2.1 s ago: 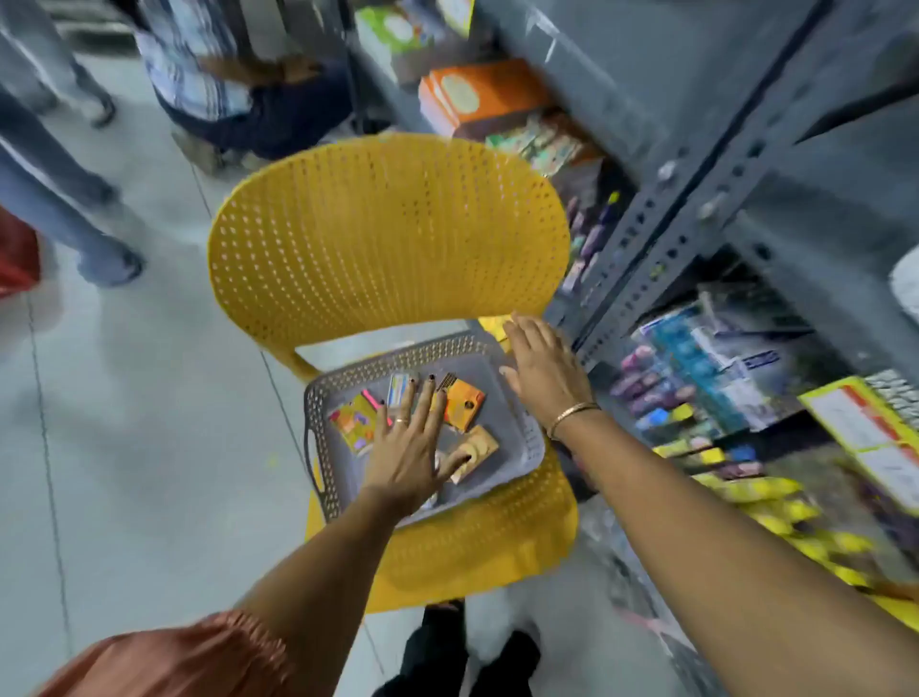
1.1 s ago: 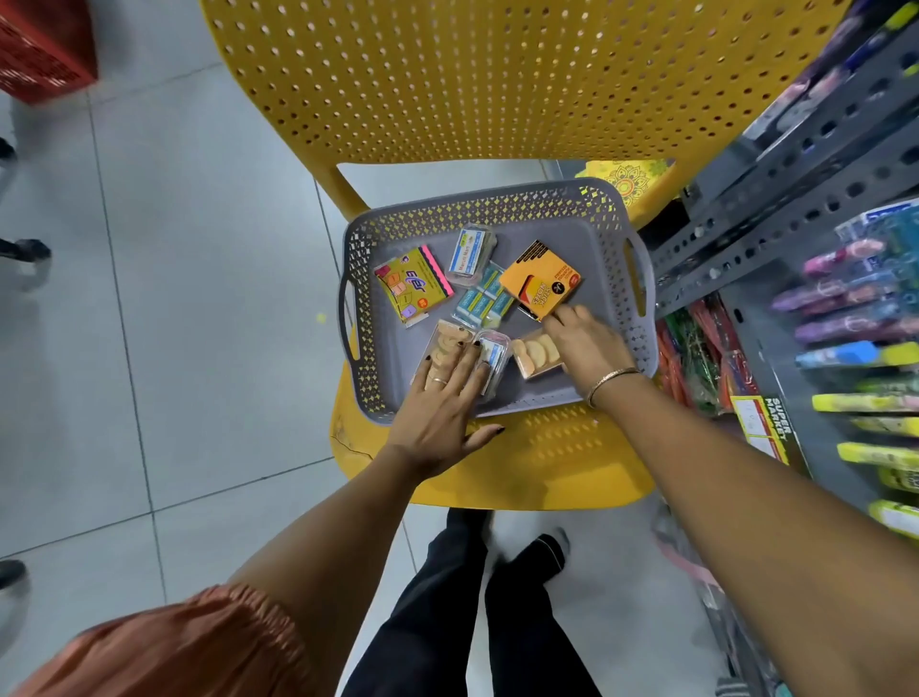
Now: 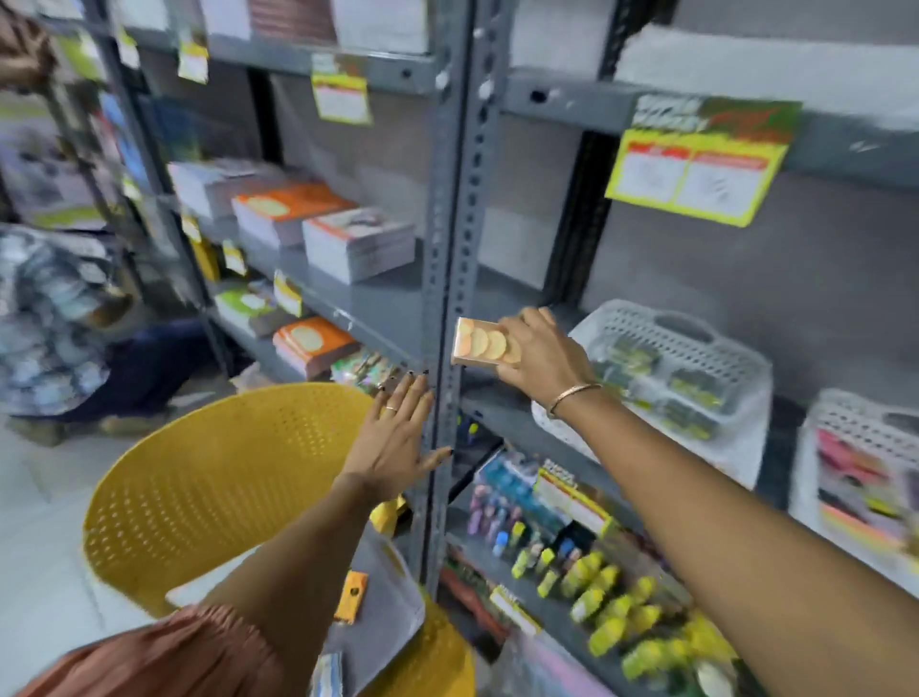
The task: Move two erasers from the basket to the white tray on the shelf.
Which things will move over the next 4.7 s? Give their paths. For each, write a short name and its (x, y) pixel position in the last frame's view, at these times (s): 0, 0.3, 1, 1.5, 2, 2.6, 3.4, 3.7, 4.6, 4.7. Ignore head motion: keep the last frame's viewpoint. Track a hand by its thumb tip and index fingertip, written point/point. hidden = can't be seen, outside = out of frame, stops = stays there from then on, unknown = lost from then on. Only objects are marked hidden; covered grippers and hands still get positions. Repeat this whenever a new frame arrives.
tan eraser pack with round shapes: (487, 343) (597, 360) (584, 389) (581, 385) (583, 394) stops
tan eraser pack with round shapes: outside outside outside outside outside outside outside (289, 670) (534, 348) (587, 356)
left hand: (459, 442)/(433, 393) (527, 436)/(513, 381) (535, 443)/(522, 386) (531, 442)/(519, 386) (383, 567)/(357, 522) outside outside outside/(245, 696) (485, 433)/(461, 387) (518, 431)/(494, 383)
right hand: (510, 363)/(512, 333) (582, 378)/(609, 357) (586, 417)/(586, 368) (575, 401)/(584, 356) (416, 422)/(420, 397) (315, 655)/(293, 643) (299, 670)/(272, 673) (309, 648)/(280, 634) (543, 373)/(552, 343) (578, 380)/(594, 354)

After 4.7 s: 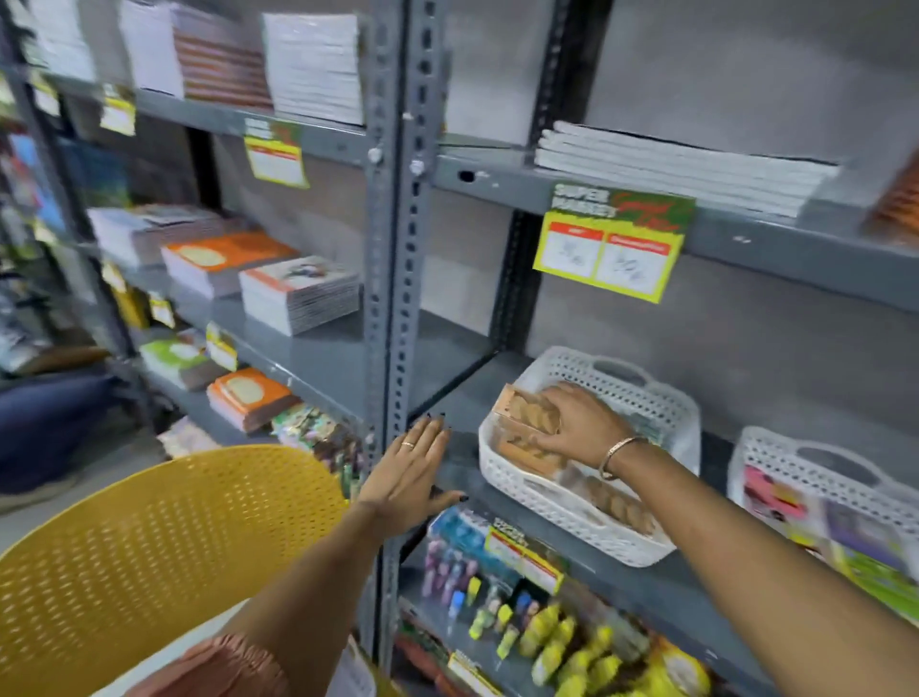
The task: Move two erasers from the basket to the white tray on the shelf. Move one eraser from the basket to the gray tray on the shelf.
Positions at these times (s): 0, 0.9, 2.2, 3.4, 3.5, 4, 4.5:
tan eraser pack with round shapes: (528, 411) (616, 491) hidden hidden hidden hidden (629, 498)
clear eraser box with blue-white label: outside outside outside outside outside (324, 601) (649, 484)
left hand: (464, 492)/(439, 440) (480, 499)/(466, 440) (288, 695)/(259, 659) outside outside outside/(269, 664) (574, 577)/(514, 498)
right hand: (520, 437)/(534, 409) (619, 524)/(615, 473) (333, 573)/(329, 541) outside outside (335, 614)/(343, 574) (641, 492)/(652, 454)

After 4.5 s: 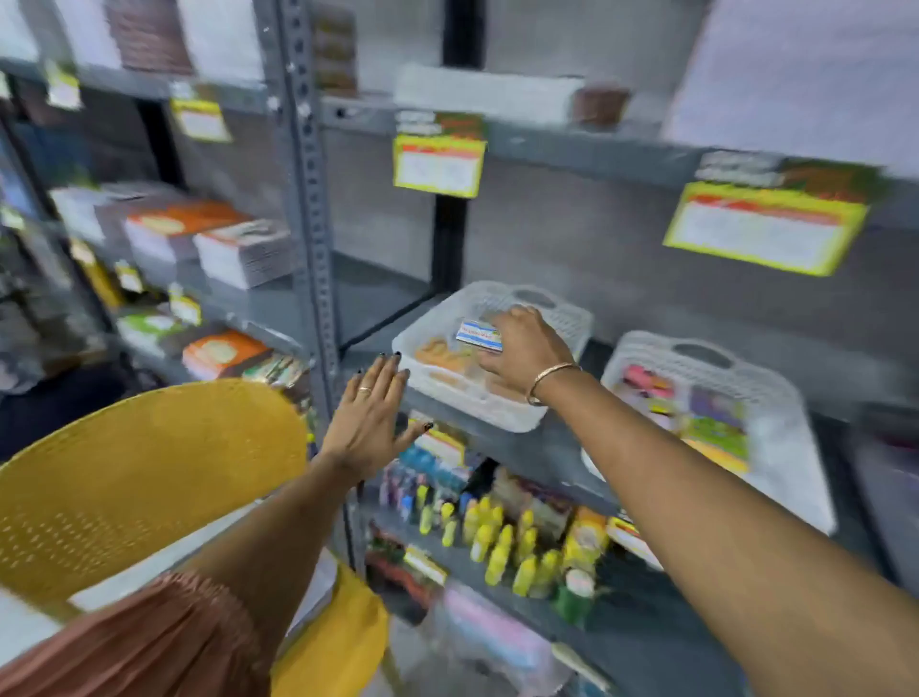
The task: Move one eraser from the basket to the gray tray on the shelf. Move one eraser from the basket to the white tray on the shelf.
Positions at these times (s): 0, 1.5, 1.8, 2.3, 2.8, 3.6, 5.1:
clear eraser box with blue-white label: (480, 335) outside outside outside outside stops
left hand: (445, 421)/(412, 379) outside/(855, 550) outside/(857, 549) outside/(856, 548) (893, 582)/(832, 515) (317, 459)/(288, 432) (257, 672)/(231, 675)
right hand: (492, 353)/(508, 329) outside outside outside (904, 480)/(906, 448) (368, 391)/(370, 354) (262, 570)/(234, 567)

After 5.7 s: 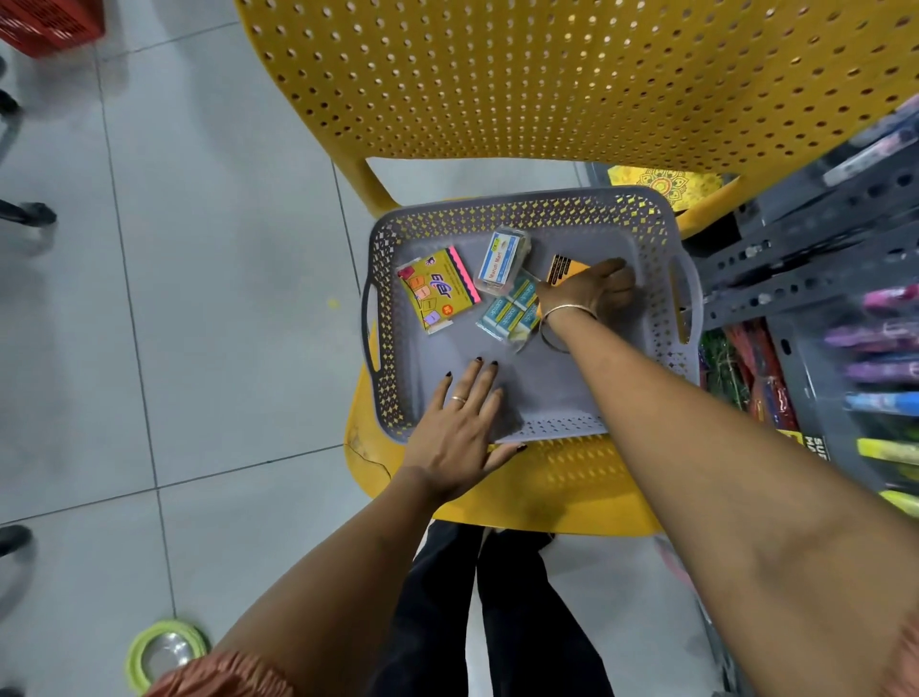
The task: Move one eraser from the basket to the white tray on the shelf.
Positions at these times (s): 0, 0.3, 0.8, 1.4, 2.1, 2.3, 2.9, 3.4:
orange pack with black stripes: (574, 280) (576, 281) (840, 125) hidden hidden hidden hidden hidden
left hand: (521, 435)/(491, 386) (520, 434)/(493, 380) (604, 371)/(550, 292) unknown
right hand: (539, 280)/(628, 262) (539, 284)/(618, 265) (718, 233)/(858, 82) unknown

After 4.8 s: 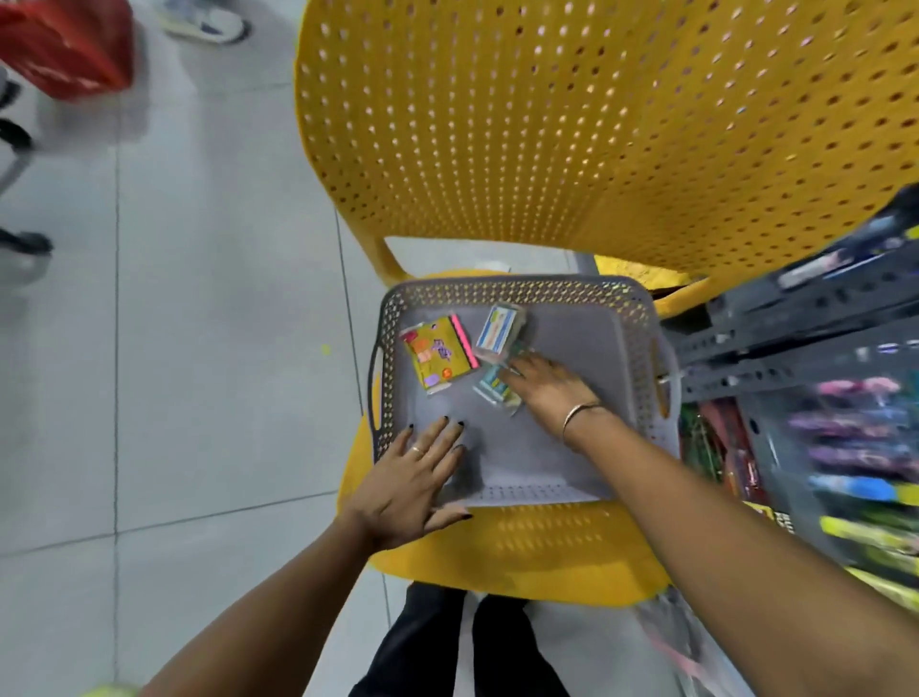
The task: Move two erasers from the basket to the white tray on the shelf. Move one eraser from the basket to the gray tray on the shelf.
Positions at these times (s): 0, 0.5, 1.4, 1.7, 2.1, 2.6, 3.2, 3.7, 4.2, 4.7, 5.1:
green-blue striped eraser pack: (501, 385) (512, 397) (861, 219) hidden hidden hidden hidden hidden hidden hidden hidden
left hand: (471, 502)/(452, 452) (468, 513)/(450, 452) (620, 417)/(629, 288) outside outside outside outside outside (651, 420)/(640, 308) (464, 516)/(446, 455) (457, 510)/(439, 460)
right hand: (524, 390)/(510, 381) (536, 427)/(524, 397) (814, 284)/(877, 197) unknown

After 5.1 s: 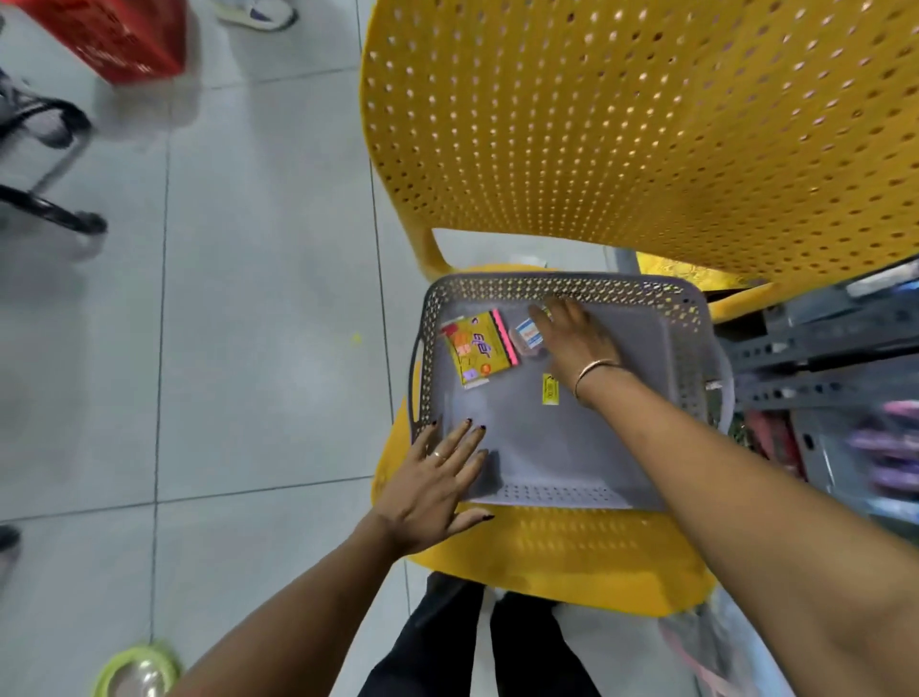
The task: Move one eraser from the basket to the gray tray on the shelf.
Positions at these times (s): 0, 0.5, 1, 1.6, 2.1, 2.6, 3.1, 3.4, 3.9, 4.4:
clear eraser box with blue-white label: (531, 335) (540, 356) (559, 361) outside hidden hidden hidden hidden hidden hidden
left hand: (492, 508)/(474, 455) (494, 501)/(479, 449) (494, 501)/(480, 447) (861, 597)/(766, 426) unknown
right hand: (549, 336)/(534, 300) (554, 368)/(556, 335) (579, 371)/(578, 335) outside unknown

